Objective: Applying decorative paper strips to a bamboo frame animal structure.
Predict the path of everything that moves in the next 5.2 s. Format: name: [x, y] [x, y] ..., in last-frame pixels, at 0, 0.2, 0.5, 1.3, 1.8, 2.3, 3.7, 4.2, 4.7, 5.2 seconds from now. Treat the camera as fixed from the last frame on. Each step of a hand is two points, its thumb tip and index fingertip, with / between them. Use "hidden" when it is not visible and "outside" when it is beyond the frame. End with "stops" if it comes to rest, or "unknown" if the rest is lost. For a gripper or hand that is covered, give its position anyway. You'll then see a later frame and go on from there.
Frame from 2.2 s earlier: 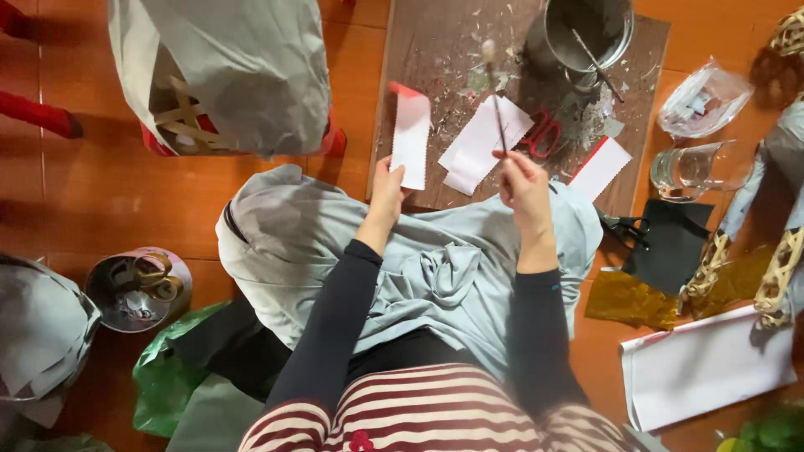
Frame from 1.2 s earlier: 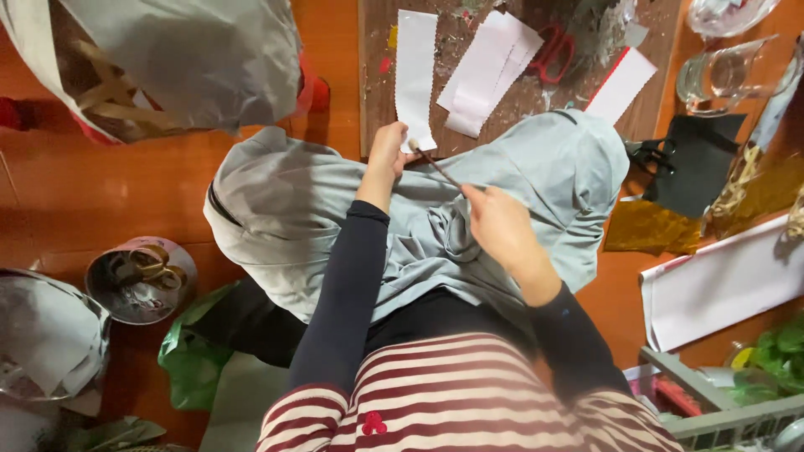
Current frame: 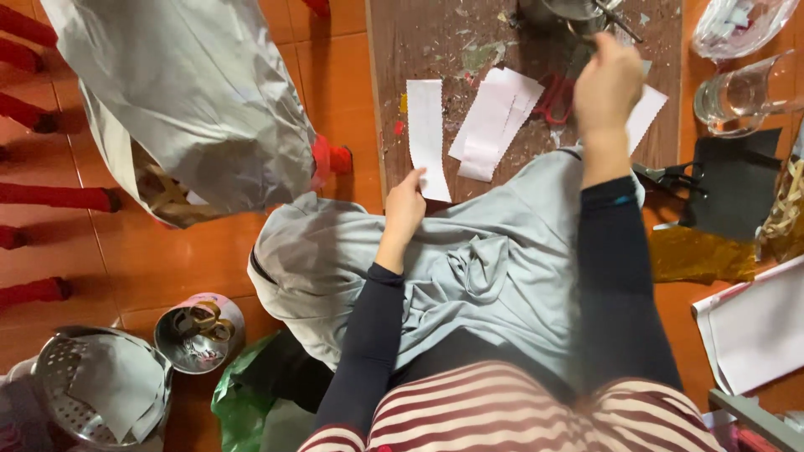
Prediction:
red and white paper strip: [426, 138] [424, 138] [424, 129] [429, 127] [442, 215] [400, 234] [379, 229] [333, 237] [261, 224] [274, 211]
glue brush stick: [602, 18] [595, 20] [586, 23] stops
left hand: [414, 186]/[420, 169] [417, 183]/[425, 176] [423, 179]/[423, 175] [422, 180]/[423, 168] [419, 242]/[424, 227] [369, 289]/[364, 281] [318, 283]/[311, 279] [263, 293]/[264, 286] [149, 247]/[157, 231] [153, 215]/[166, 202]
right hand: [595, 54]/[594, 34] [563, 27]/[554, 11] [432, 56]/[419, 37] [454, 97]/[434, 82] [447, 197]/[438, 178] [445, 189]/[437, 185] [448, 177]/[440, 175] [408, 180]/[399, 180] [353, 175]/[347, 172] [355, 142]/[337, 138]

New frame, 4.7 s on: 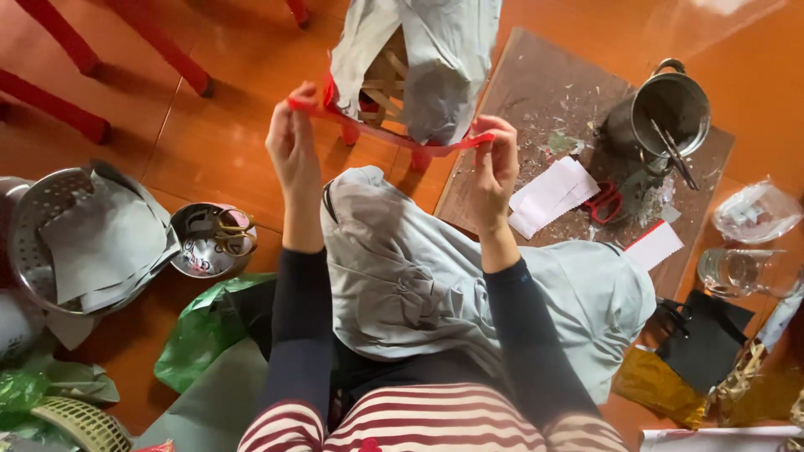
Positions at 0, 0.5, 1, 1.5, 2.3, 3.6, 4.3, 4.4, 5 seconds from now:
red and white paper strip: [392, 138] [403, 136] [409, 139] [400, 142] [407, 131] [389, 199] [385, 239] [385, 225] [362, 162]
paper-covered bamboo animal frame: [412, 63] [412, 63] [422, 69] [416, 60] [419, 63] [411, 100] [400, 129] [404, 127] [392, 117]
left hand: [300, 106]/[312, 100] [321, 86]/[333, 83] [331, 79]/[342, 67] [314, 86]/[345, 80] [321, 87]/[341, 50] [356, 177]/[358, 153] [366, 179]/[369, 148] [362, 179]/[365, 151] [361, 165]/[356, 152]
right hand: [484, 139]/[480, 135] [497, 119]/[481, 112] [496, 113]/[484, 85] [489, 112]/[463, 85] [494, 81]/[497, 39] [414, 200]/[421, 175] [423, 188]/[426, 169] [422, 185]/[425, 167] [483, 214]/[483, 192]

